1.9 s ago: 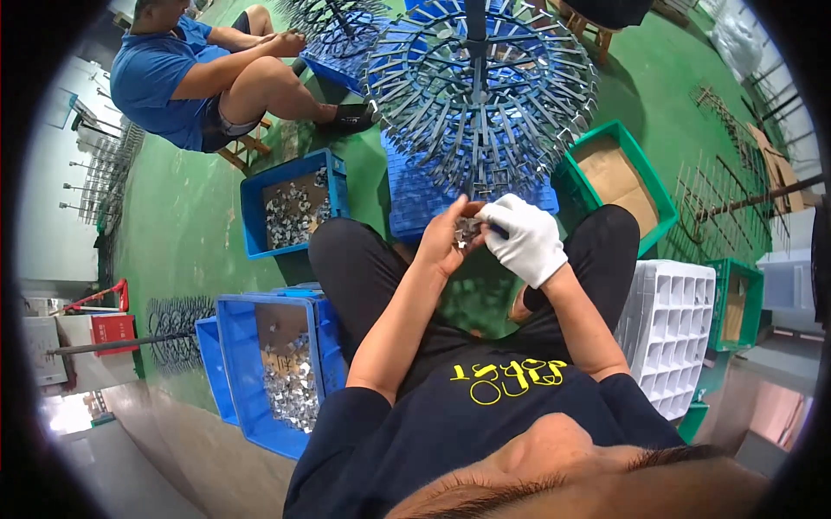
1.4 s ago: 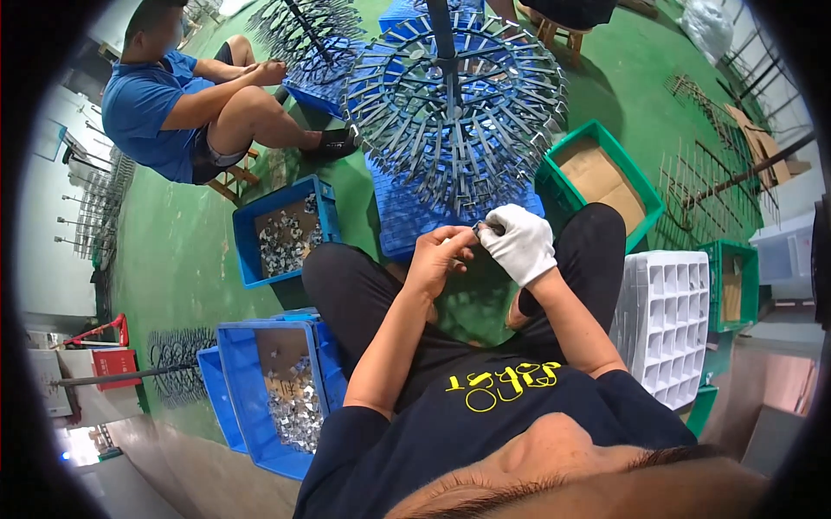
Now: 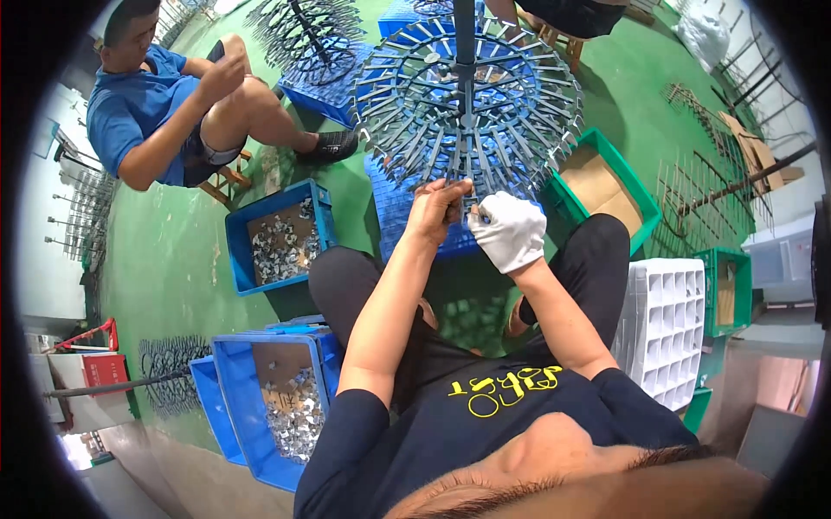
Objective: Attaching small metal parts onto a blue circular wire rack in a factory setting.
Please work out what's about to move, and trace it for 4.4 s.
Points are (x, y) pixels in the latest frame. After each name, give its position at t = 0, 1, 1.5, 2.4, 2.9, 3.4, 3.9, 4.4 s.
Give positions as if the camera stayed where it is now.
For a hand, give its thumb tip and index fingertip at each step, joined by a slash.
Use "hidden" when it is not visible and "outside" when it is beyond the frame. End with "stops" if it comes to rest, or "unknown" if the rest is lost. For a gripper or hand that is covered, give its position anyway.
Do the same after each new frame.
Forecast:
handful of small metal parts: (453, 211) (456, 208) (453, 210) (440, 251) (459, 257) (479, 264) (488, 196) (495, 194)
small silver metal bracket: hidden hidden hidden hidden hidden (497, 243) (537, 179) (530, 168)
left hand: (463, 183)/(463, 190) (464, 183)/(462, 187) (465, 180)/(466, 184) (419, 206)/(459, 215) (491, 233)/(501, 240) (474, 217)/(500, 233) (499, 156)/(504, 169) (500, 152)/(496, 159)
right hand: (482, 208)/(491, 216) (483, 204)/(490, 212) (480, 202)/(490, 209) (481, 235)/(486, 231) (496, 262)/(499, 254) (506, 245)/(508, 237) (543, 183)/(546, 183) (538, 174)/(541, 177)

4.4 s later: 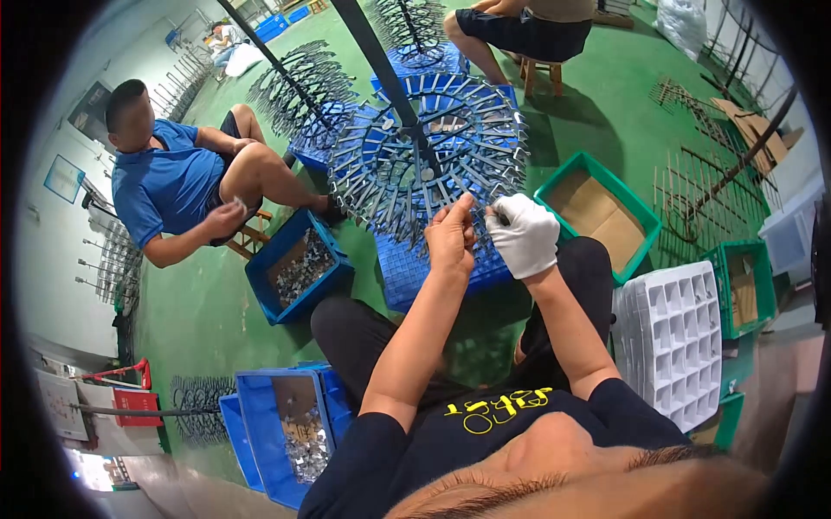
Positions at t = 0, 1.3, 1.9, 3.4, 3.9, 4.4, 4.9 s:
handful of small metal parts: (466, 236) (472, 234) (472, 233) (451, 282) (449, 248) stops
small silver metal bracket: hidden hidden hidden (460, 250) (467, 227) (463, 218) (463, 216)
left hand: (464, 196)/(464, 203) (471, 195)/(466, 205) (469, 193)/(466, 201) (452, 249)/(464, 254) (454, 212)/(460, 222) (450, 206)/(453, 211) (437, 202)/(456, 210)
right hand: (499, 212)/(501, 214) (497, 204)/(502, 206) (495, 204)/(499, 205) (480, 253)/(480, 251) (488, 236)/(491, 239) (482, 228)/(487, 235) (480, 224)/(487, 232)

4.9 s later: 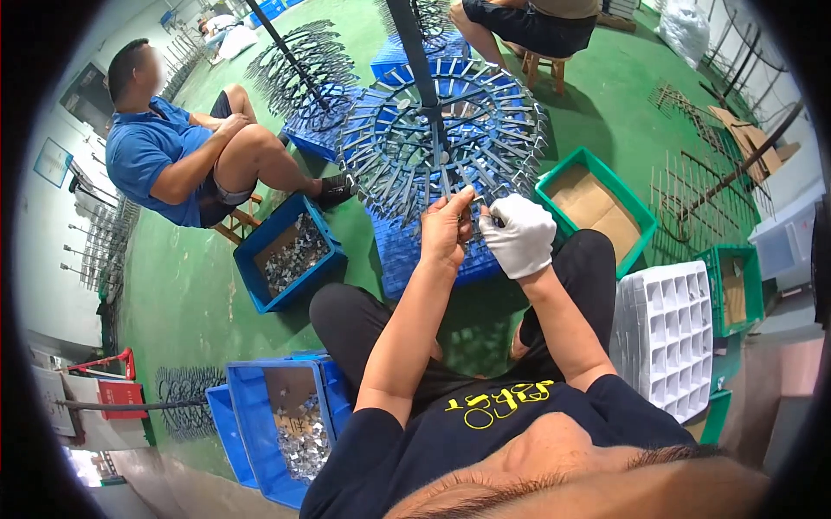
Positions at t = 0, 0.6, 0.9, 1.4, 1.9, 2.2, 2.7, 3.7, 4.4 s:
handful of small metal parts: (462, 228) (444, 285) (435, 297) (439, 261) (440, 228) (441, 227) (443, 226) hidden hidden
small silver metal bracket: hidden hidden (459, 263) (463, 237) (458, 212) (458, 210) (459, 209) hidden hidden
left hand: (449, 186)/(467, 195) (426, 234)/(464, 243) (441, 258)/(455, 258) (447, 225)/(450, 229) (448, 190)/(449, 200) (448, 190)/(449, 199) (451, 187)/(450, 196) (411, 189)/(426, 198) (473, 192)/(489, 192)
right hand: (493, 211)/(500, 219) (463, 264)/(460, 260) (468, 276)/(464, 267) (474, 240)/(478, 245) (474, 225)/(481, 232) (473, 221)/(481, 230) (474, 220)/(479, 227) (475, 100)/(478, 85) (407, 51)/(403, 43)

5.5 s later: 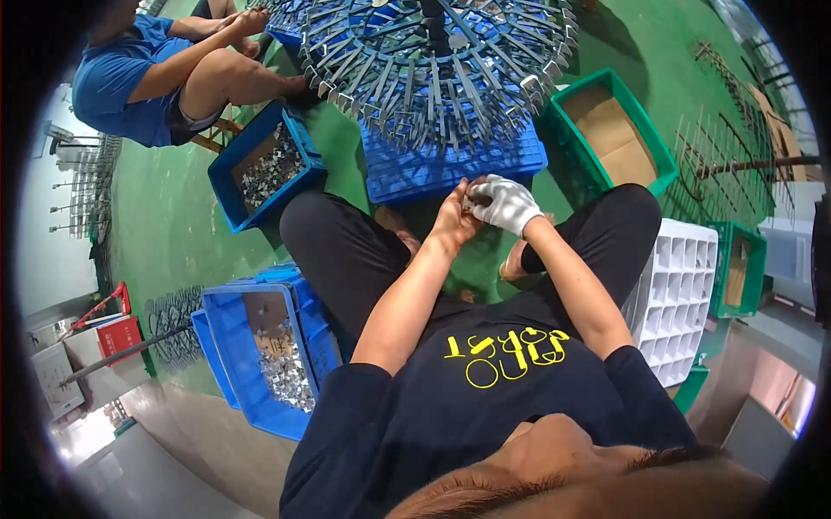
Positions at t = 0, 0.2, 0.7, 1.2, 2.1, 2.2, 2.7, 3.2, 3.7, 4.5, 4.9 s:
handful of small metal parts: (466, 208) (460, 206) (469, 201) (476, 183) (478, 178) (478, 177) (479, 176) (470, 182) stops
small silver metal bracket: hidden (476, 192) (486, 183) (492, 170) (495, 152) (496, 151) (496, 151) (500, 136) hidden hidden hidden
left hand: (460, 181)/(478, 180) (460, 187)/(472, 188) (472, 179)/(473, 182) (477, 160)/(478, 166) (477, 158)/(476, 160) (476, 158)/(474, 160) (473, 157)/(470, 160) (464, 158)/(473, 163) (452, 171)/(472, 183) (464, 158)/(468, 160) (466, 159)/(468, 161)
right hand: (479, 204)/(473, 196) (482, 202)/(479, 198) (489, 186)/(489, 184) (499, 172)/(501, 173) (493, 167)/(498, 164) (491, 166)/(497, 163) (490, 164)/(496, 163) (491, 166)/(496, 166) (473, 188)/(474, 186) (481, 173)/(488, 176) (481, 173)/(488, 176)

